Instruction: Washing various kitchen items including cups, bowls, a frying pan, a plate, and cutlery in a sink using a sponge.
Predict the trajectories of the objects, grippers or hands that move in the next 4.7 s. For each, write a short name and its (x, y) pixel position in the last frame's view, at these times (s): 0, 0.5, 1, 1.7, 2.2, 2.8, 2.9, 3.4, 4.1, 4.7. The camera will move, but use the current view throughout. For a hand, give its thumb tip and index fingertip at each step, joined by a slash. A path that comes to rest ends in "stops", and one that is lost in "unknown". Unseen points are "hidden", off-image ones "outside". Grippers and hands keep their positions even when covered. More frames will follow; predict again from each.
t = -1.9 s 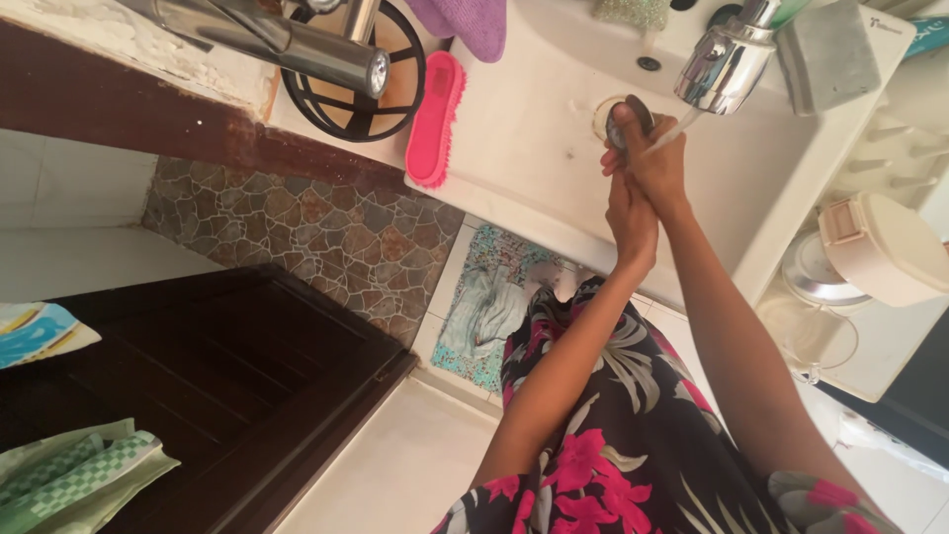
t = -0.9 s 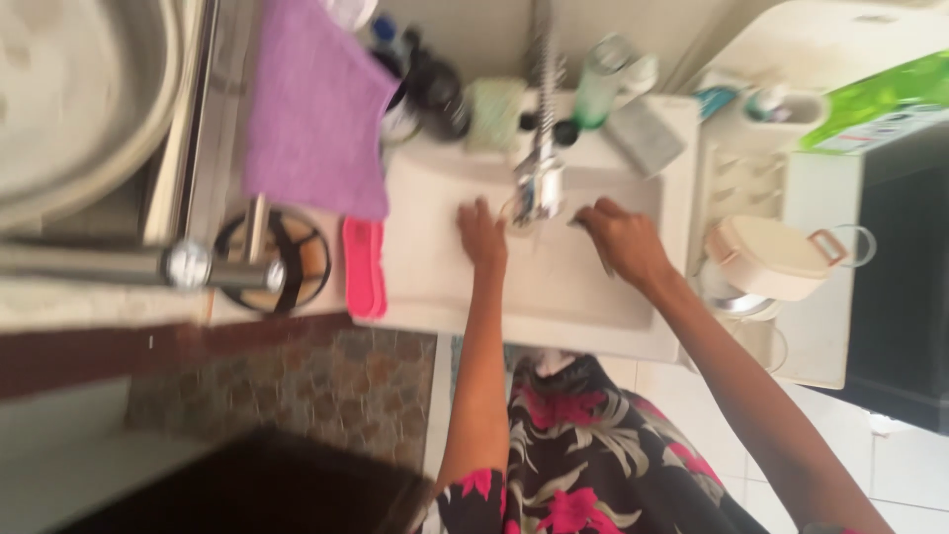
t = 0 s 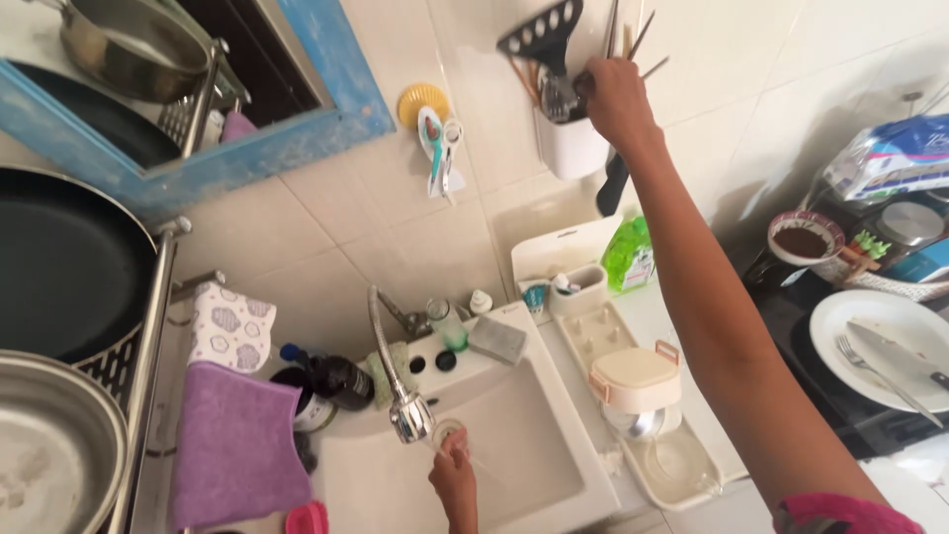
small metal teaspoon: (449, 442) (447, 463) (495, 428) hidden hidden hidden hidden hidden hidden hidden
white deep plate: (887, 349) (887, 349) (887, 349) (887, 349) (887, 349) (887, 349) (887, 349) outside (880, 384) (496, 467)
black-handled knife: (904, 356) (904, 356) (904, 356) (904, 356) (904, 356) (904, 356) (904, 356) (904, 356) (901, 420) (549, 473)
metal fork: (884, 380) (884, 380) (884, 380) (884, 380) (884, 380) (884, 380) (884, 380) (884, 380) outside (453, 524)
left hand: (455, 448)/(459, 432) (439, 461)/(448, 469) (425, 489)/(419, 484) (426, 513)/(416, 505) (436, 500)/(423, 477) (619, 490)/(628, 471) (691, 491)/(702, 479) (813, 442)/(791, 411) (765, 432)/(736, 409) (484, 514)/(461, 494)
right hand: (589, 77)/(589, 70) (458, 464)/(449, 451) (501, 427)/(492, 422) (548, 280)/(530, 287) (505, 447)/(498, 438) outside outside outside (907, 415)/(891, 410) (591, 425)/(586, 422)

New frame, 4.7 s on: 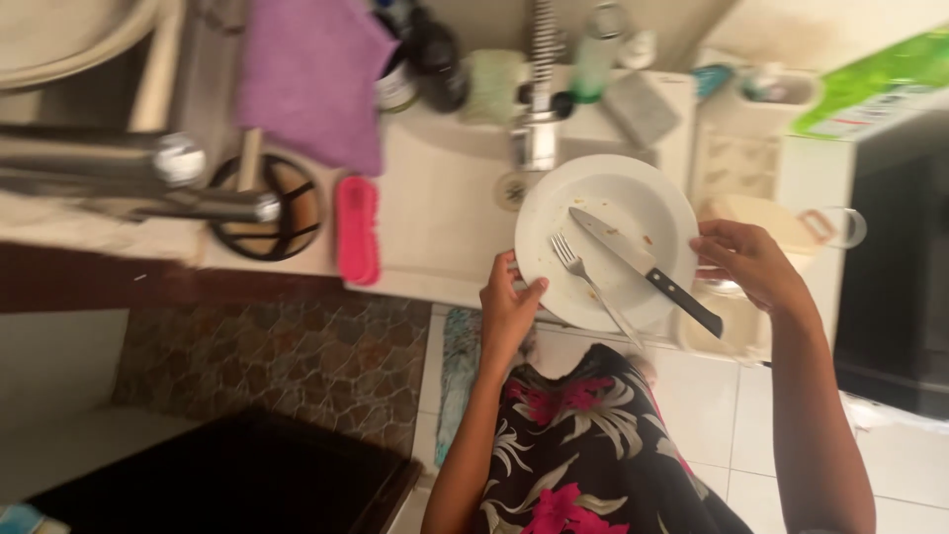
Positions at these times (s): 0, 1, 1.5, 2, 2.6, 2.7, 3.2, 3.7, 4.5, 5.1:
white deep plate: (607, 242) (517, 232) stops
black-handled knife: (645, 270) (555, 243) (545, 234) (539, 250) (510, 232) (510, 232) (521, 234) (511, 235) (544, 246) (750, 160)
metal fork: (593, 288) (493, 242) stops
grey sponge: (641, 108) (641, 108) (630, 116) (567, 193) (511, 224) (518, 208) (572, 181) (665, 124) stops
left hand: (545, 278)/(526, 251) (474, 232)/(448, 220) (564, 250)/(549, 263) (528, 277)/(521, 277) (507, 285)/(498, 265) (507, 289)/(503, 264) (512, 290)/(508, 263) (514, 256)/(503, 252) (541, 266)/(551, 273) (522, 234)/(505, 219)
right hand: (700, 241)/(691, 236) (613, 221)/(616, 223) (626, 151)/(633, 100) (562, 211)/(553, 200) (536, 240)/(520, 230) (537, 230)/(516, 214) (574, 200)/(559, 183) (567, 193)/(557, 179) (553, 259)/(554, 268) (847, 170)/(800, 148)

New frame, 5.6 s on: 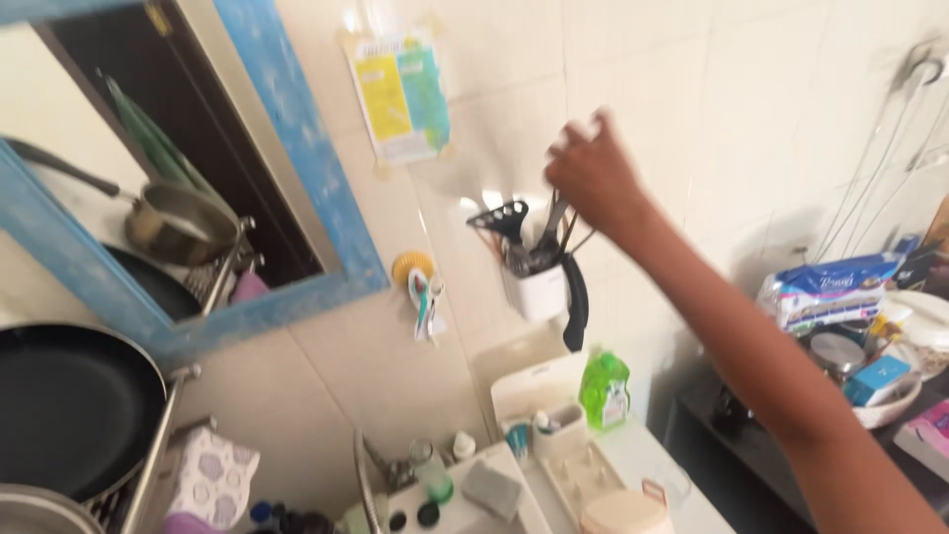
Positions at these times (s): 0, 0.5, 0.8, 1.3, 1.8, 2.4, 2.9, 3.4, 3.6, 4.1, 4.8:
black-handled knife: (558, 211) (544, 260) hidden hidden hidden hidden hidden hidden hidden hidden hidden
grey sponge: (492, 490) (492, 490) (492, 490) (492, 490) (484, 517) outside outside outside outside outside (476, 520)
right hand: (568, 186)/(570, 191) (548, 257)/(538, 259) (496, 418)/(487, 414) outside outside/(486, 507) outside outside outside outside outside outside/(464, 529)

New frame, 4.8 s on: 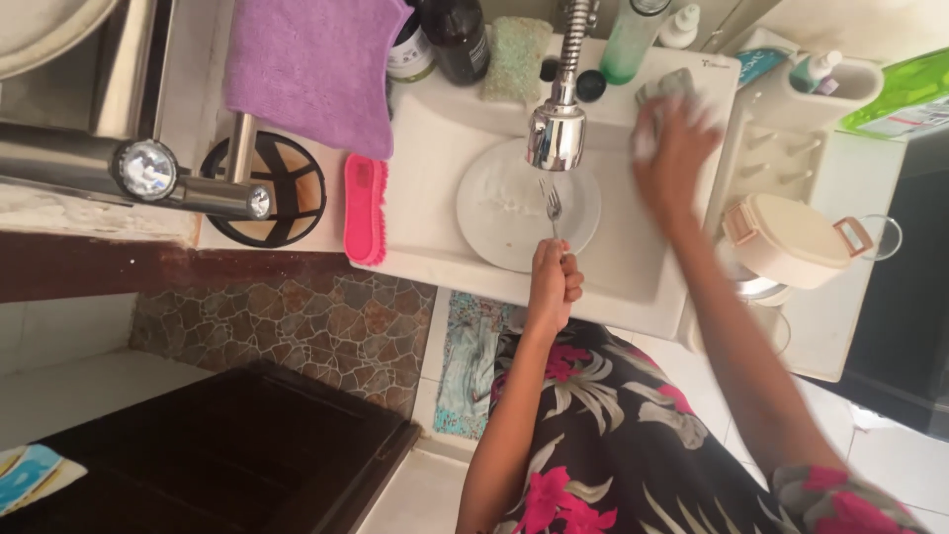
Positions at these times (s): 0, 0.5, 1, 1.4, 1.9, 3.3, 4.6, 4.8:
metal fork: (553, 220) (543, 245) (539, 230) (539, 229) (647, 198) hidden hidden hidden
grey sponge: (666, 104) (663, 105) (663, 105) (663, 105) (663, 105) hidden (650, 128) (629, 146)
left hand: (559, 242)/(565, 249) (516, 219)/(548, 218) (505, 163)/(520, 155) (522, 167)/(536, 160) (577, 229)/(576, 213) outside (469, 224)/(456, 223) (474, 219)/(480, 220)
right hand: (635, 133)/(646, 106) (499, 186)/(494, 186) (515, 184)/(512, 186) (532, 190)/(533, 188) (657, 202)/(640, 180) outside (634, 158)/(658, 109) (612, 189)/(615, 142)

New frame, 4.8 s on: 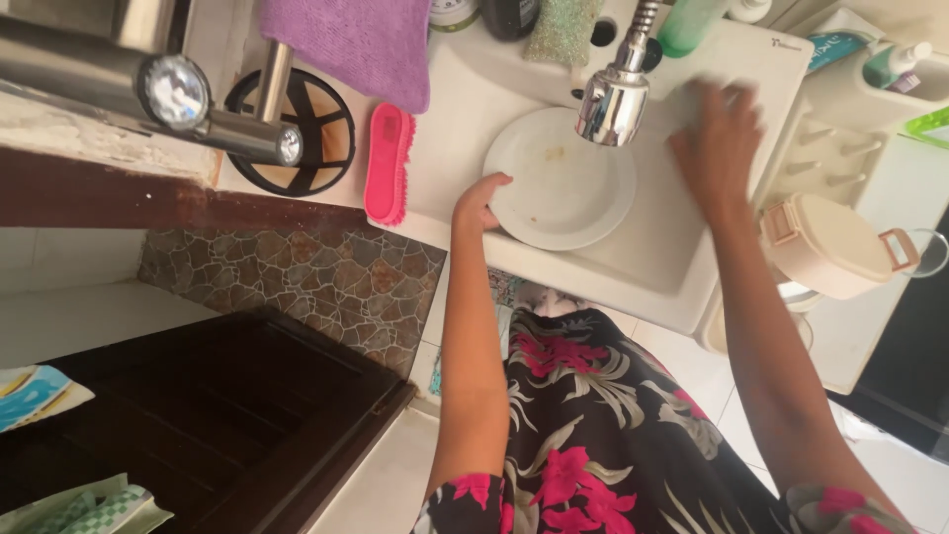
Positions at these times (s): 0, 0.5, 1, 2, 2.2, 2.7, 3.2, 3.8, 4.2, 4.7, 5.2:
white deep plate: (559, 178) (539, 183) (518, 174) (530, 183) (528, 170) (508, 180) (493, 174) (511, 194) (550, 192) (610, 173) (580, 140)
grey sponge: (697, 107) (521, 151) (526, 193) (552, 147) (485, 148) (532, 205) (522, 183) (574, 194) (653, 159) hidden hidden
left hand: (512, 176)/(516, 180) (486, 168)/(486, 169) (470, 173)/(462, 168) (474, 186)/(475, 182) (473, 187)/(474, 182) (452, 195)/(456, 188) (440, 197)/(441, 190) (449, 214)/(458, 206) (475, 210)/(480, 203) (523, 194)/(548, 189) (515, 164)/(519, 153)
right hand: (673, 149)/(687, 96) (523, 185)/(514, 143) (503, 200)/(515, 183) (531, 175)/(528, 124) (488, 180)/(497, 133) (530, 209)/(525, 185) (509, 192)/(509, 148) (576, 222)/(565, 205) (642, 197)/(636, 159) (671, 158)/(661, 151) (618, 177)/(627, 155)

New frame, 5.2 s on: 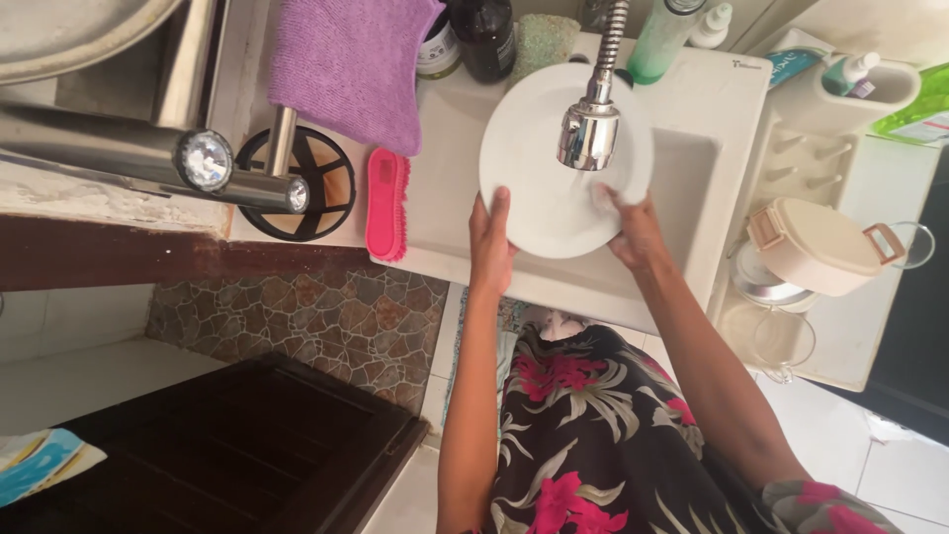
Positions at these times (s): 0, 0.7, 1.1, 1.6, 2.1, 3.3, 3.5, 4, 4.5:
white deep plate: (565, 160) (600, 177) (528, 173) (523, 210) (582, 175) (592, 188) (605, 185) (582, 171) (669, 173)
left hand: (503, 191)/(506, 178) (548, 226)/(553, 214) (505, 223)/(483, 196) (496, 261)/(505, 243) (515, 207)/(518, 198) (533, 175)/(526, 174) (523, 182)/(526, 186) (503, 176)/(519, 176) (521, 196)/(507, 193)
right hand: (606, 193)/(613, 170) (647, 190)/(659, 138) (574, 188)/(575, 163) (568, 178)/(579, 168) (636, 180)/(656, 156) (640, 190)/(642, 187) (680, 173)/(658, 175) (672, 160)/(640, 147) (762, 158)/(729, 154)

